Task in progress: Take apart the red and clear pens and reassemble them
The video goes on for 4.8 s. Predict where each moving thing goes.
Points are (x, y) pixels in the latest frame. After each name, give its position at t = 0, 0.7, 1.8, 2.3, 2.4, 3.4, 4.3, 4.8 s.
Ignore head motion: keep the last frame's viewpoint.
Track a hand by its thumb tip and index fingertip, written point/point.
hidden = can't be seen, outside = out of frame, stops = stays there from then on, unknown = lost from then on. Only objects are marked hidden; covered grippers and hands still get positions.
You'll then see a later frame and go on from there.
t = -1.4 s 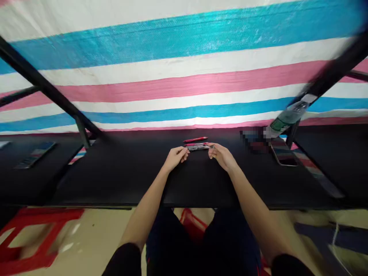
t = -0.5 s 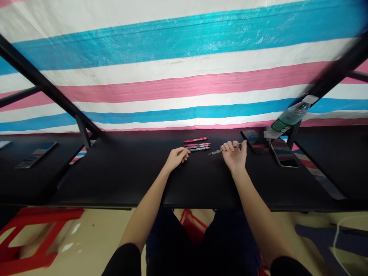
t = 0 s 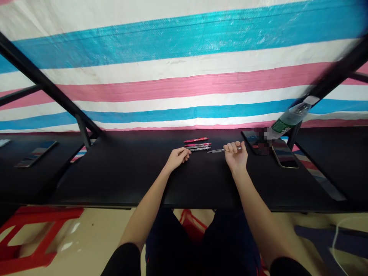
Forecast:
clear pen: (221, 150) (212, 155) (201, 162) (202, 168) (201, 167) (198, 162) stops
left hand: (189, 150)/(191, 154) (187, 150)/(189, 154) (196, 165)/(196, 163) (198, 168)/(195, 165) (199, 170)/(196, 167) (184, 153)/(184, 151) (186, 154)/(187, 155) (187, 153)/(188, 155)
right hand: (244, 140)/(239, 147) (222, 141)/(220, 150) (214, 150)/(212, 150) (213, 151)/(210, 150) (213, 151)/(210, 150) (213, 152)/(209, 149) (209, 153)/(209, 154) (210, 152)/(210, 153)

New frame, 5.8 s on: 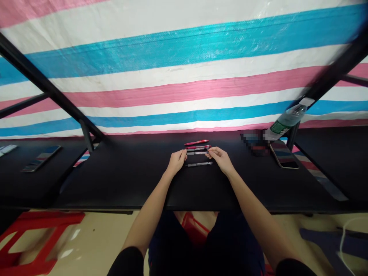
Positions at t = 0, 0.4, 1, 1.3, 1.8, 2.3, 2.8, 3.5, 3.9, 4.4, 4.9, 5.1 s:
clear pen: (197, 153) (199, 153) (199, 154) (199, 153) (189, 151) (188, 151) (187, 149) (184, 147) (182, 144) stops
clear pen barrel: hidden hidden hidden hidden (216, 150) (215, 150) (215, 150) (214, 147) (219, 141) (220, 142) (224, 142) (220, 142)
thin black ink refill: hidden hidden hidden hidden (196, 154) (200, 154) (200, 154) (203, 157) stops
left hand: (186, 150)/(186, 159) (189, 152)/(189, 157) (190, 153)/(189, 159) (190, 154)/(190, 156) (185, 149)/(185, 150) (186, 148)/(186, 149) (184, 146)/(184, 147) (184, 149)/(182, 148) (182, 148)/(178, 149) (181, 148)/(183, 144) stops
right hand: (210, 151)/(209, 152) (211, 150)/(211, 151) (211, 150)/(211, 151) (212, 150)/(212, 150) (222, 146)/(221, 147) (222, 147)/(220, 147) (221, 147)/(220, 147) (221, 146)/(221, 147) (221, 147)/(222, 146) (221, 147)/(220, 141) stops

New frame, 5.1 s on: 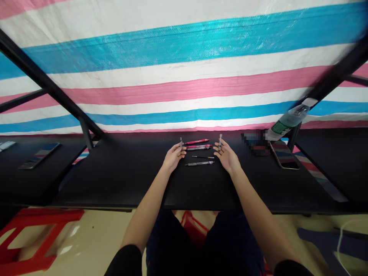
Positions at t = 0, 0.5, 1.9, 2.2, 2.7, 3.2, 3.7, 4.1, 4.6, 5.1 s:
clear pen: (182, 143) (179, 144) (183, 145) (184, 147) (185, 147) (185, 148) (185, 148) (184, 147) (187, 147) (189, 148)
clear pen barrel: (220, 142) (223, 142) (218, 145) (216, 148) (216, 150) hidden hidden hidden hidden hidden
thin black ink refill: (203, 156) (203, 156) (203, 156) (203, 156) (203, 156) (202, 157) (202, 156) (207, 144) (207, 144) (203, 146)
left hand: (183, 147)/(183, 144) (181, 149)/(183, 144) (184, 148)/(183, 146) (184, 148)/(183, 147) (184, 148)/(184, 148) stops
right hand: (222, 146)/(221, 140) (222, 146)/(220, 139) (218, 147)/(218, 145) (217, 151)/(217, 150) (217, 152)/(216, 150) (209, 157)/(210, 157) (209, 155)/(210, 157) (214, 149)/(214, 150) (217, 147)/(216, 147) (218, 147)/(213, 146)

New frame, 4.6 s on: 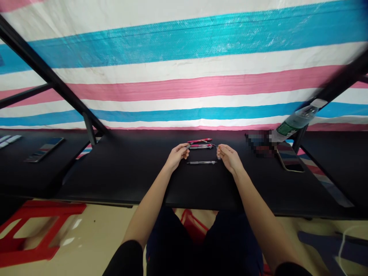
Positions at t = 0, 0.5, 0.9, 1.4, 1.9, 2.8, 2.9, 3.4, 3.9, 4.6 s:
clear pen: (190, 146) (192, 147) (191, 147) (193, 150) (193, 151) (188, 144) (188, 144) (190, 145) (195, 148) (200, 148)
thin black ink refill: (210, 143) (206, 145) (205, 146) (206, 150) (203, 150) (195, 139) (194, 139) (198, 142) hidden hidden
right hand: (220, 147)/(219, 147) (221, 146)/(216, 146) (220, 146)/(216, 146) (220, 147)/(215, 148) (217, 151)/(212, 148) (221, 150)/(223, 153) (222, 147)/(224, 150) (224, 145)/(220, 144) (223, 145)/(217, 145) (221, 146)/(216, 146)

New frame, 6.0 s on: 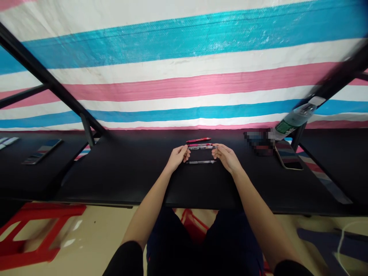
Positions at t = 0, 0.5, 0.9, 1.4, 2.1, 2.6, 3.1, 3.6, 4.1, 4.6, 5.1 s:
clear pen: (200, 148) (200, 148) (202, 149) (200, 149) (203, 149) (201, 151) (201, 152) (203, 150) (220, 150) (225, 149) (224, 149)
left hand: (189, 145)/(189, 153) (189, 146)/(190, 153) (192, 149)/(190, 154) (189, 145)/(189, 156) (191, 150)/(189, 153) (191, 148)/(188, 154) (191, 148)/(188, 154) (194, 153)/(191, 152) (188, 145)/(190, 149) stops
right hand: (218, 146)/(213, 145) (219, 145)/(214, 145) (219, 145)/(214, 143) (218, 146)/(212, 145) (217, 145)/(217, 156) (216, 146)/(216, 155) (215, 147)/(221, 158) (215, 147)/(215, 148) (236, 138)/(230, 144) (254, 140)/(242, 155) (246, 139)/(243, 153)

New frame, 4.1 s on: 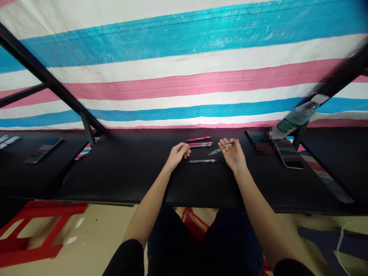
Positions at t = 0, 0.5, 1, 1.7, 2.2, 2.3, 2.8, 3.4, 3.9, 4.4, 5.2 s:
clear pen: (221, 149) (226, 148) (225, 148) (204, 152) (202, 153) (202, 152) (202, 156) stops
left hand: (189, 144)/(190, 148) (188, 143)/(190, 148) (188, 144)/(190, 149) (195, 152)/(196, 148) (194, 155)/(195, 155) (194, 155)/(195, 156) (187, 149)/(188, 146) (191, 152)/(192, 151) stops
right hand: (238, 137)/(230, 143) (256, 139)/(243, 154) (247, 138)/(244, 152) (216, 146)/(212, 148) (211, 151)/(210, 151) (211, 151)/(210, 152) (216, 149)/(213, 146) (213, 151)/(211, 145) (212, 152)/(211, 145) (212, 152)/(210, 146) (214, 147)/(214, 146)

